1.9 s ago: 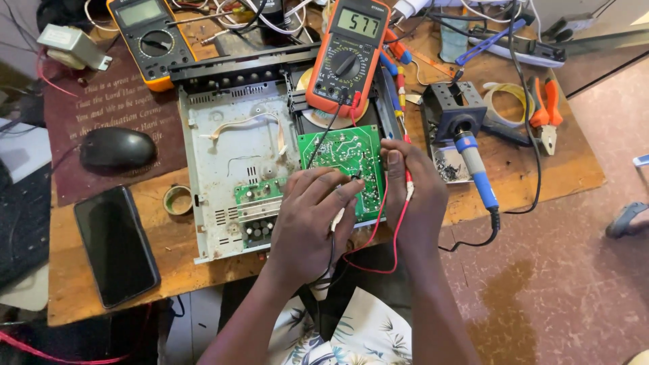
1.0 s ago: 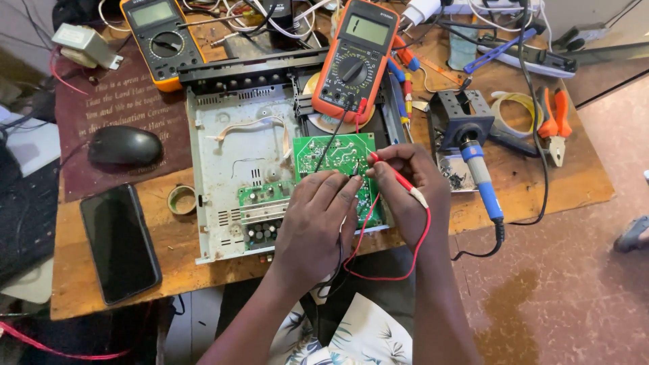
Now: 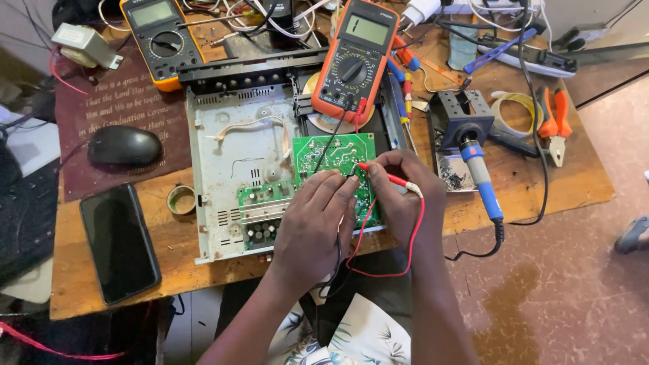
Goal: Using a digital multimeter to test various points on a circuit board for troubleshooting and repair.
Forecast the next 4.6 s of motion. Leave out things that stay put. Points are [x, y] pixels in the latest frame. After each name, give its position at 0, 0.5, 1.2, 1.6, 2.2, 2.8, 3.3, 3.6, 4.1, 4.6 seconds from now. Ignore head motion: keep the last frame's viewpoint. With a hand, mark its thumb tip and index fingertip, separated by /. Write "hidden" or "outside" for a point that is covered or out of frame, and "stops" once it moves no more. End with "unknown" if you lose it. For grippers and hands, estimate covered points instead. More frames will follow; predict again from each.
red multimeter probe: [391, 177] [418, 169] [443, 155] [436, 160] [414, 167] [383, 184] [381, 185] stops
black multimeter probe: [346, 197] [340, 198] [285, 157] [304, 191] [294, 175] [316, 189] stops
left hand: [354, 201]/[359, 179] [348, 198]/[357, 176] [283, 186]/[278, 140] [318, 198]/[319, 170] [296, 180]/[305, 163] [329, 185]/[333, 168] stops
right hand: [371, 164]/[374, 169] [406, 150]/[383, 145] [449, 168]/[437, 128] [457, 169]/[428, 130] [430, 156]/[390, 149] [365, 176]/[368, 167] [367, 174]/[367, 174] stops

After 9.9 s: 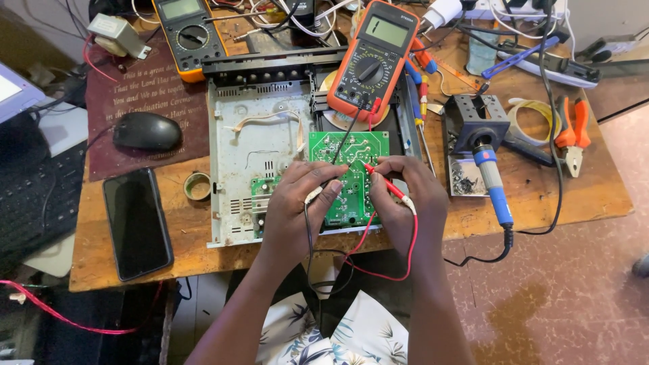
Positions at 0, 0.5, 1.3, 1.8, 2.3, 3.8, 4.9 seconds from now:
red multimeter probe: [389, 186] [389, 185] [390, 186] [391, 186] [396, 181] [388, 172] [380, 224]
black multimeter probe: [326, 184] [326, 183] [326, 184] [325, 183] [321, 182] [324, 180] [294, 199]
left hand: [338, 178]/[349, 164] [339, 178]/[350, 162] [339, 178]/[350, 166] [339, 177]/[350, 163] [335, 175]/[344, 159] [335, 176]/[342, 158] [307, 191]/[315, 189]
right hand: [378, 172]/[379, 173] [376, 173]/[379, 173] [376, 173]/[378, 172] [378, 173]/[379, 173] [384, 167]/[386, 168] [369, 163]/[375, 153] [358, 217]/[357, 205]

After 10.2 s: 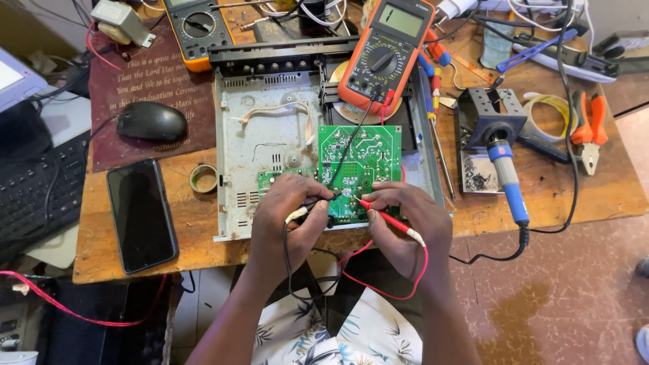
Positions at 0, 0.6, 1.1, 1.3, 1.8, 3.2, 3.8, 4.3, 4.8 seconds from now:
red multimeter probe: [388, 219] [391, 223] [397, 228] [418, 235] [422, 226] stops
black multimeter probe: [312, 204] [317, 209] [318, 211] stops
left hand: [323, 199]/[332, 197] [328, 206]/[339, 205] [329, 206]/[340, 205] [329, 211]/[336, 210] [333, 210]/[343, 208] stops
right hand: [371, 207]/[373, 210] [370, 212]/[374, 215] [375, 218]/[376, 219] [401, 224]/[399, 225] [401, 214]/[407, 215] [392, 215]/[399, 218] stops

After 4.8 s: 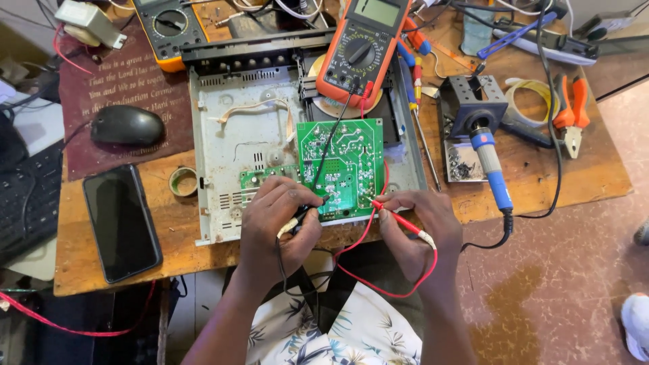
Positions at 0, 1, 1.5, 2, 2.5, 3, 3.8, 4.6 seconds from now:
red multimeter probe: [403, 221] [411, 169] [404, 167] [397, 166] stops
black multimeter probe: [301, 213] [303, 212] [330, 169] stops
left hand: [314, 206]/[324, 205] [314, 208]/[325, 206] [341, 164]/[351, 153] [349, 169]/[356, 153] [348, 170]/[354, 154] [346, 169]/[354, 153] [346, 169]/[354, 154] [341, 166]/[351, 153]
right hand: [379, 210]/[384, 211] [394, 156]/[397, 156] [389, 156]/[390, 155] [380, 154]/[383, 155] stops

